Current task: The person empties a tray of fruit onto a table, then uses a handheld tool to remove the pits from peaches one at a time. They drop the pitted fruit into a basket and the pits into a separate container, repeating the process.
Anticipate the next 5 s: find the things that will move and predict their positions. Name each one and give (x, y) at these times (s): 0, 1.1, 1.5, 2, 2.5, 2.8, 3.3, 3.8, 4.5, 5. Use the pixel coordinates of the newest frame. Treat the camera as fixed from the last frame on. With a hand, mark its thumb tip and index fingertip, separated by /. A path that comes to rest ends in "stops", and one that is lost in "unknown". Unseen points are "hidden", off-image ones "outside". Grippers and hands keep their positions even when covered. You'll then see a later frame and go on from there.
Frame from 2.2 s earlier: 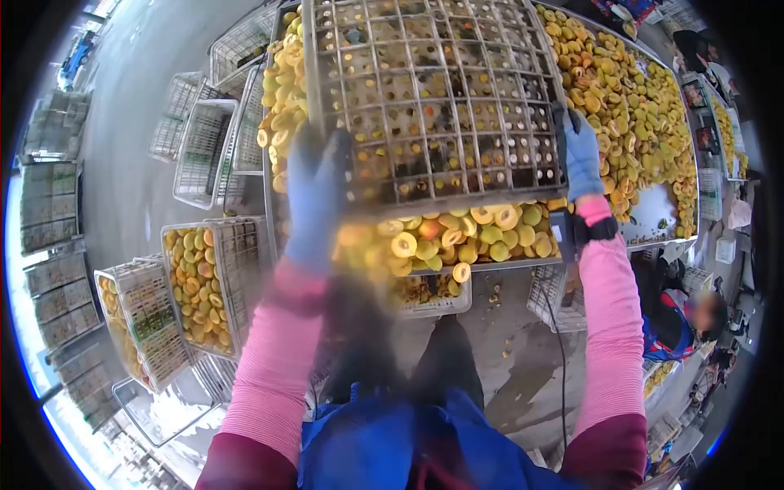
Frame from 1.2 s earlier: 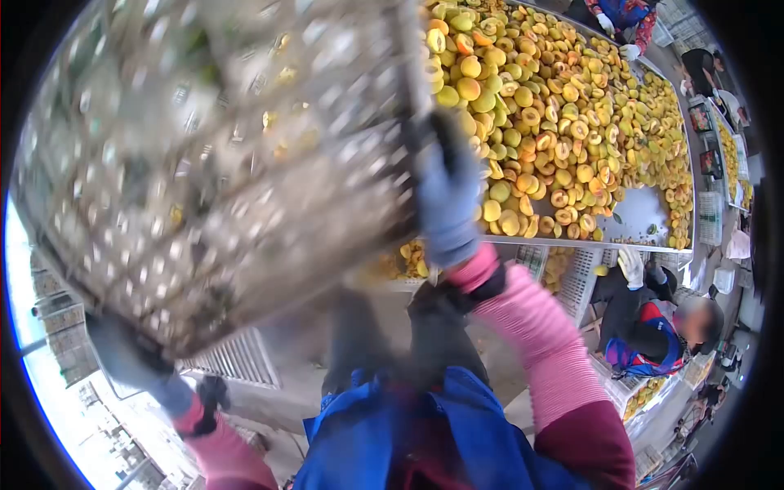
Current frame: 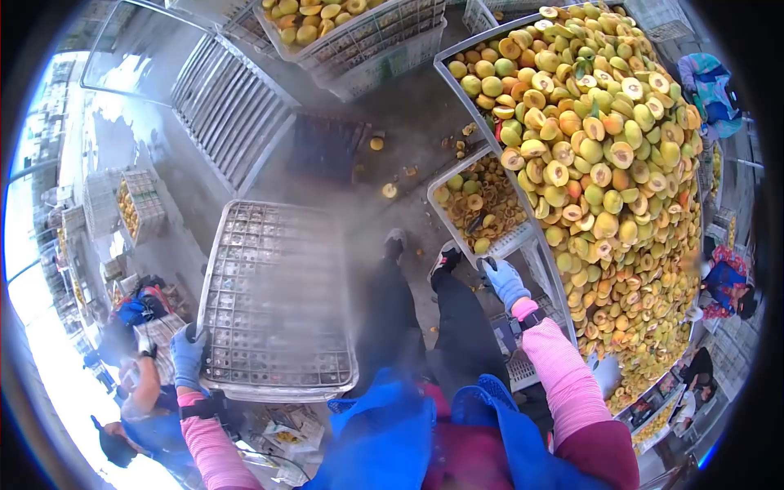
white perforated plastic crate: (279, 300) (302, 219) stops
folding stool with black woven straps: (326, 149) (326, 149) (326, 149) (326, 149) (326, 149) (326, 149) (326, 149) (327, 168) (404, 235) (418, 248)
yellow-green peach half: (390, 190) (390, 190) (390, 190) (406, 176) (430, 156) (452, 139) hidden hidden hidden hidden
orange-yellow peach half: (376, 143) (376, 143) (376, 143) (380, 144) (374, 142) (434, 120) hidden hidden hidden hidden
left hand: (202, 335)/(196, 327) (346, 222)/(343, 218) (385, 224)/(387, 221) (395, 220)/(401, 220) (393, 230)/(393, 226) (425, 232)/(430, 229) (410, 217)/(414, 216) (353, 216)/(362, 216) (334, 213)/(338, 214) (385, 215)/(385, 207)
right hand: (476, 269)/(483, 262) (403, 232)/(410, 225) (383, 196)/(379, 183) (376, 152)/(384, 144) (371, 151)/(383, 147) (436, 139)/(449, 117) (362, 135)/(375, 115) (355, 162)/(367, 155) (419, 258)/(430, 255) (451, 263)/(460, 258)

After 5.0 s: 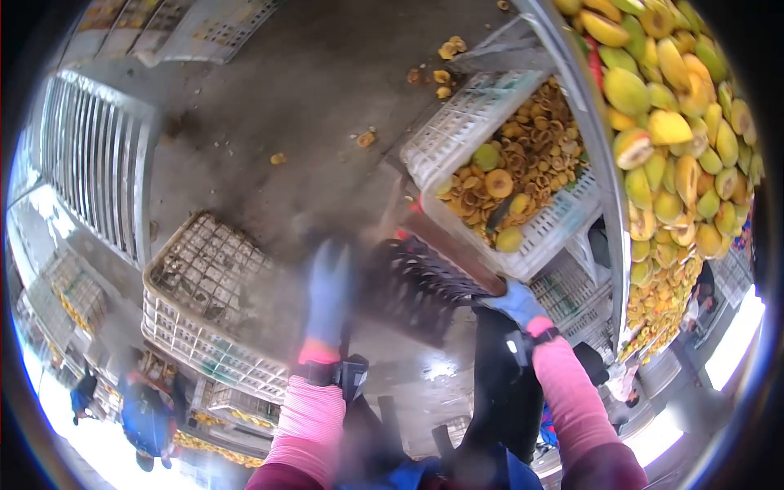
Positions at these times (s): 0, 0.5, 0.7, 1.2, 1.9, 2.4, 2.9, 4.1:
white perforated plastic crate: (223, 300) (223, 300) (223, 300) (223, 300) (226, 359) (217, 321) (218, 350) hidden
folding stool with black woven straps: (419, 282) (413, 303) (426, 311) (388, 266) hidden hidden hidden hidden
left hand: (350, 262)/(345, 244) (411, 300)/(392, 285) (476, 324)/(462, 303) (560, 163)/(555, 142) (211, 348)/(183, 348) (225, 376)/(225, 374) (193, 400)/(170, 400) (385, 122)/(371, 99)
right hand: (483, 303)/(490, 284) (485, 314)/(498, 293) (499, 313)/(509, 290) (453, 287)/(446, 282) (482, 206)/(481, 195) (489, 205)/(492, 192) (499, 221)/(502, 207) (547, 456)/(563, 433)

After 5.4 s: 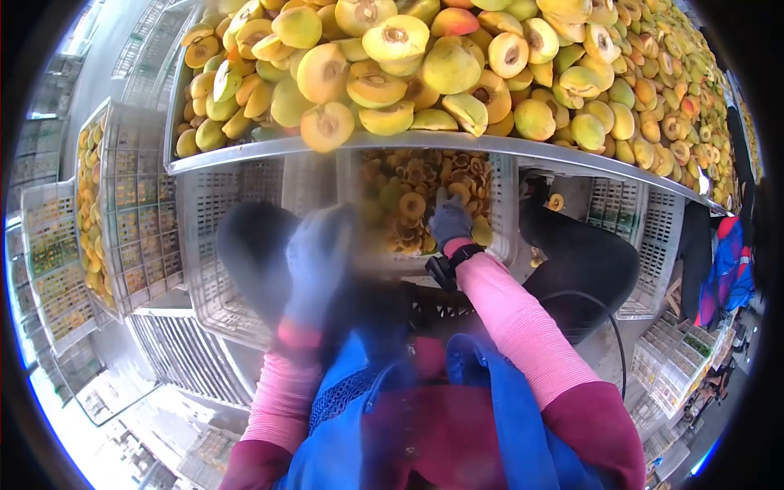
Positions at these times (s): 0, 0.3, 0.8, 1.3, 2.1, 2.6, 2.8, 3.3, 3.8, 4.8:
black-handled pitting tool: hidden (447, 201) (441, 274) (447, 321) (469, 290) (467, 276) (490, 266) (500, 241) (464, 277) (436, 294)
small yellow peach half: (412, 206) (412, 206) (412, 206) (412, 206) (412, 206) (412, 206) (420, 204) (440, 199) (441, 253) (432, 268)
left hand: (348, 227)/(346, 210) (364, 218)/(361, 200) (434, 249)/(439, 238) (435, 254)/(447, 251) (287, 261)/(303, 245) (422, 227)/(411, 212) (431, 200)/(408, 188) (440, 205)/(431, 190) (444, 249)/(447, 243) (426, 265)/(428, 254)
right hand: (433, 218)/(442, 192) (439, 201)/(442, 187) (450, 283)/(433, 268) (470, 286)/(436, 299) (476, 273)/(460, 275) (478, 261)/(462, 259) (506, 246)/(483, 247) (490, 230)/(489, 223) (457, 285)/(468, 276) (434, 300)/(437, 285)

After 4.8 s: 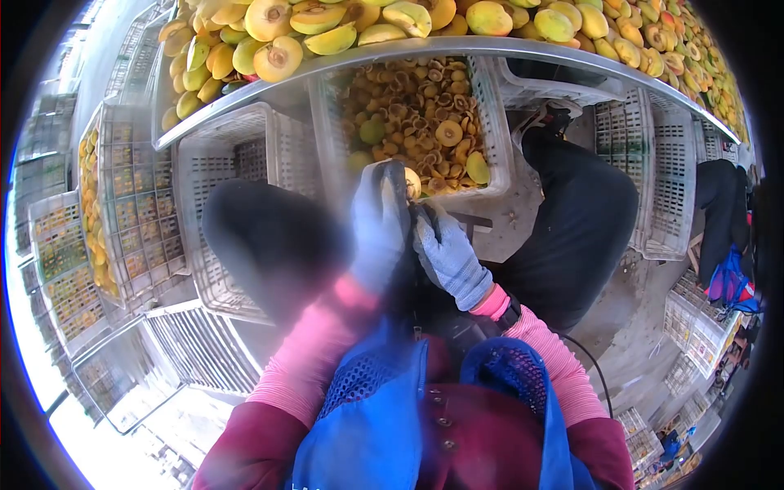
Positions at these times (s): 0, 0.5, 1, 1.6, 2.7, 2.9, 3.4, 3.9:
black-handled pitting tool: (419, 216) (419, 220) (468, 200) (423, 227) (436, 240) (433, 233) (442, 203) (491, 177)
small yellow peach half: (407, 184) (407, 185) (402, 182) (416, 188) (425, 200) (419, 194) hidden hidden
left hand: (393, 172)/(397, 164) (395, 180)/(395, 167) (408, 190)/(409, 157) (413, 192)/(404, 157) (409, 175)/(434, 182) (409, 175)/(420, 176) (221, 140)/(199, 132) (469, 133)/(455, 119)
right hand: (415, 221)/(420, 208) (412, 225)/(411, 213) (443, 209)/(449, 186) (422, 226)/(435, 217) (441, 215)/(435, 249) (440, 209)/(431, 243) (450, 168)/(428, 197) (502, 157)/(480, 169)

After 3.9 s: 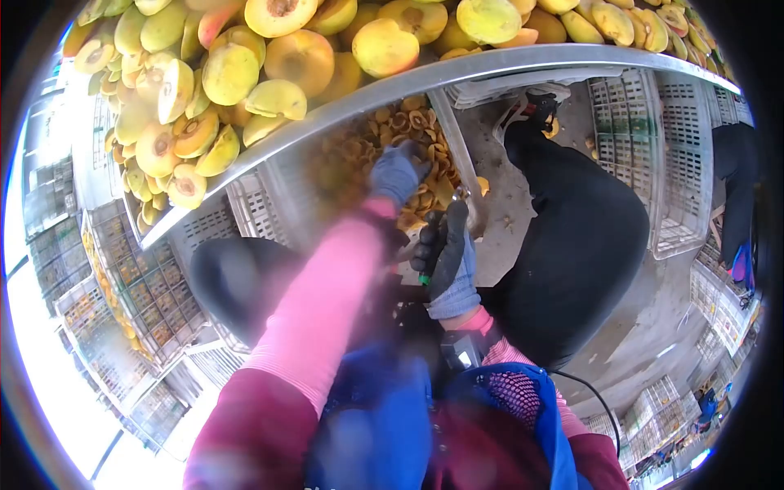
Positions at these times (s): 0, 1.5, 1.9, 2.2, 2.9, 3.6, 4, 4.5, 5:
black-handled pitting tool: (443, 233) (369, 323) (375, 335) (378, 314) (458, 257) (375, 300) (391, 295) (368, 323) (369, 324)
round orange peach half: hidden (353, 278) (368, 285) (312, 275) hidden hidden hidden hidden hidden
large yellow peach half: (446, 198) (446, 198) (446, 198) (446, 198) (404, 228) (339, 275) (345, 285) (339, 289) (344, 295)
left hand: (427, 162)/(411, 145) (346, 279)/(354, 263) (353, 288)/(367, 272) (272, 280)/(289, 269) (465, 202)/(441, 179) (343, 285)/(317, 258) (340, 294)/(330, 266) (312, 298)/(327, 273) (325, 306)/(324, 283)
right hand: (452, 208)/(432, 222) (363, 311)/(362, 322) (378, 305)/(370, 340) (384, 282)/(372, 313) (482, 229)/(451, 247) (372, 309)/(375, 291) (372, 304)/(381, 283) (361, 325)/(369, 313) (361, 328)/(371, 311)

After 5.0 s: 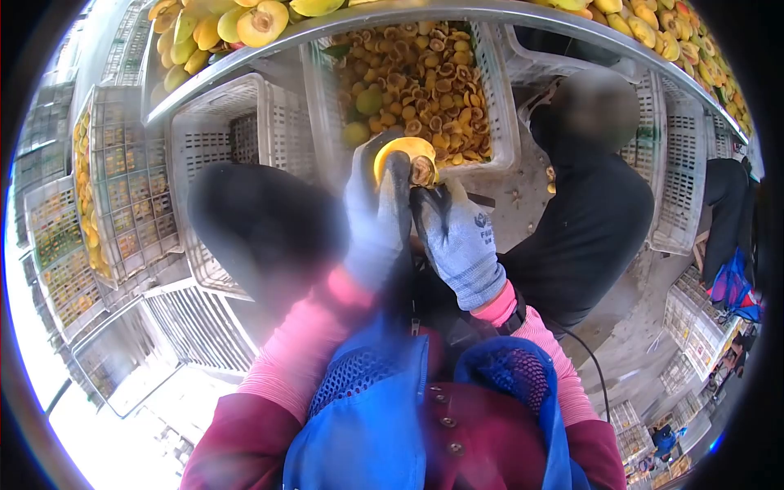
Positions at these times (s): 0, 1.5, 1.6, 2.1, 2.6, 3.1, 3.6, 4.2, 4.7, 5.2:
black-handled pitting tool: (429, 202) (458, 200) (454, 196) (449, 187) (472, 168) (433, 176) (433, 197) (431, 213) (435, 213) (431, 220)
large yellow peach half: (405, 165) (414, 178) (391, 168) (207, 151) (232, 136) (255, 124) stops
green-skinned peach half: (369, 102) (369, 102) (369, 102) (369, 102) (363, 91) (427, 142) (426, 160) (423, 177) stops
left hand: (397, 156)/(396, 139) (390, 150)/(414, 158) (367, 142)/(387, 153) (239, 116)/(225, 99) (388, 86)/(375, 81) (428, 128)/(426, 111) (418, 141)/(418, 128) (420, 158)/(424, 154) (428, 172)/(427, 155) (429, 167)/(434, 165)
right hand: (421, 203)/(432, 189) (474, 174)/(460, 216) (462, 171)/(446, 203) (449, 158)/(431, 185) (481, 138)/(455, 158) (434, 178)/(435, 166) (427, 198)/(427, 186) (428, 201)/(417, 222) (430, 215)/(436, 190) (421, 236)/(420, 224)

